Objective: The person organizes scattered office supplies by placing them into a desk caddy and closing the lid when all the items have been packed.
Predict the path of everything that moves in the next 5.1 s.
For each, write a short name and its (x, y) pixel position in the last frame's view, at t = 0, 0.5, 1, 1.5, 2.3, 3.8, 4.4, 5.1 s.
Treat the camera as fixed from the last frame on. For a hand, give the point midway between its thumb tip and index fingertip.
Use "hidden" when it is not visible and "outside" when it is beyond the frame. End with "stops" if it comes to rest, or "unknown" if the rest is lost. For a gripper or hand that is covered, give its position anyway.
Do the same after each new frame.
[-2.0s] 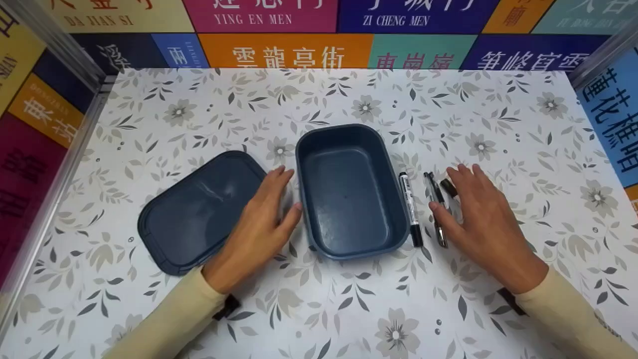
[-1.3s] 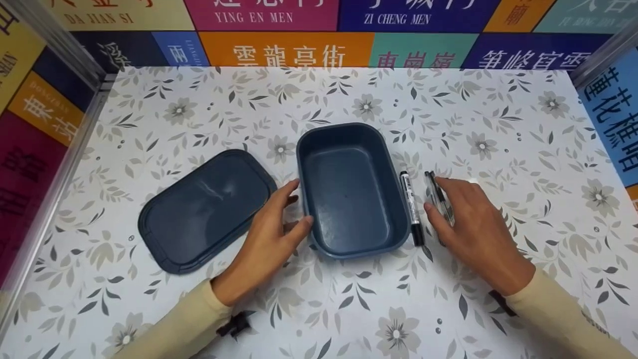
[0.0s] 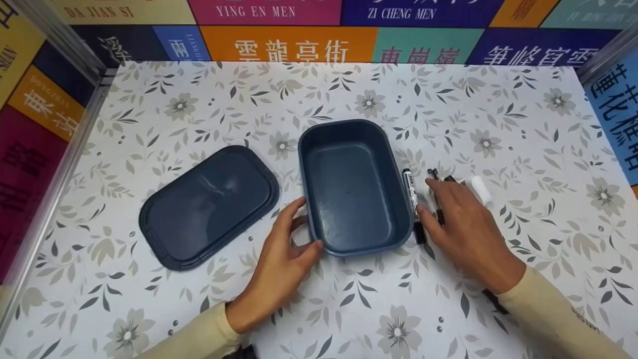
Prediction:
white marker with black cap and printed label: (414, 205) (414, 205) (414, 204) (414, 205) (418, 204) (423, 177) (411, 170) (387, 167)
right hand: (431, 189) (425, 188) (420, 188) (418, 189) (419, 187) (432, 174) (421, 165) (394, 161)

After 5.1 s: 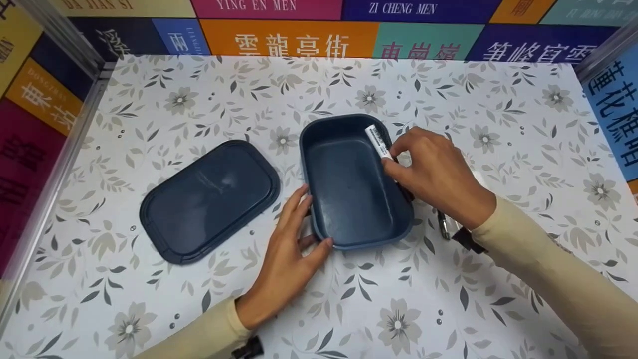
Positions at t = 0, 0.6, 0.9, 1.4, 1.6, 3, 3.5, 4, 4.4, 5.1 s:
white marker with black cap and printed label: (389, 162) (365, 163) (358, 163) (353, 167) (353, 164) (341, 175) stops
right hand: (395, 155) (372, 153) (363, 155) (362, 165) (361, 160) (349, 149) (374, 144) (406, 153) (430, 171) (439, 190)

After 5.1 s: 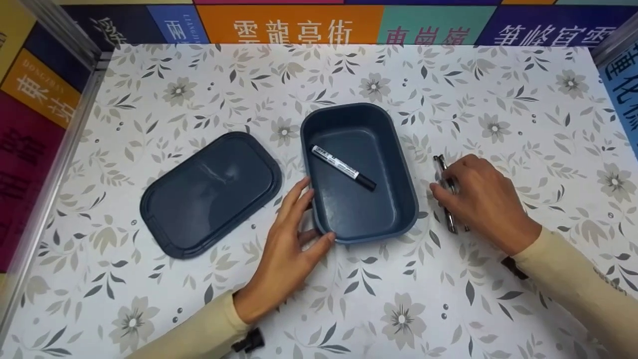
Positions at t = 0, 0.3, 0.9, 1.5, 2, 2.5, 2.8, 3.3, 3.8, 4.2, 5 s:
clear pen with black grip: (445, 194) (445, 195) (445, 194) (445, 187) (438, 180) (428, 172) (422, 168) (408, 163) (394, 157) (380, 154) (362, 157)
right hand: (445, 182) (448, 185) (453, 189) (455, 184) (448, 179) (437, 170) (431, 165) (417, 159) (408, 154) (395, 152) (375, 154)

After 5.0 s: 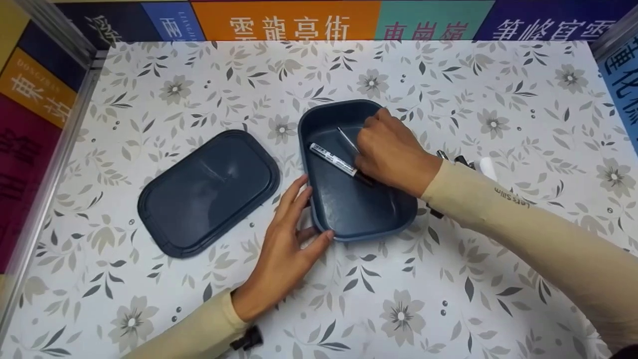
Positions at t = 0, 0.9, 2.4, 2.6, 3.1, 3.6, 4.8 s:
right hand: (374, 151) (369, 151) (388, 156) (399, 155) (427, 157) (442, 166) (464, 181)

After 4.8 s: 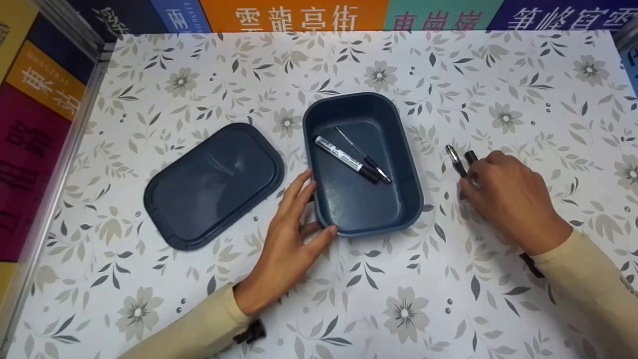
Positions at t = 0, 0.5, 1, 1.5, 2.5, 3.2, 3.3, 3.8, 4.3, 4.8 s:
clear pen with black grip and cap: (471, 183) (467, 184) (465, 185) (465, 181) (447, 162) (413, 162) (406, 161) (386, 164) (371, 170) (364, 172)
right hand: (474, 177) (475, 181) (473, 182) (474, 178) (458, 158) (423, 159) (415, 160) (396, 162) (382, 167) (374, 173)

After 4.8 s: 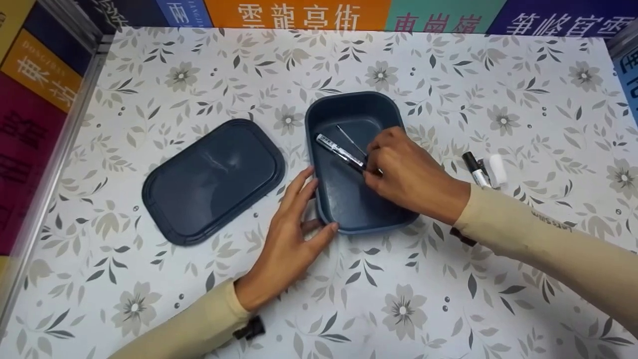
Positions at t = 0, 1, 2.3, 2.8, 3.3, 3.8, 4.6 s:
clear pen with black grip and cap: (366, 170) (353, 180) (354, 186) stops
right hand: (374, 171) (364, 175) (403, 163) (428, 161) (450, 165) (472, 172) (491, 185)

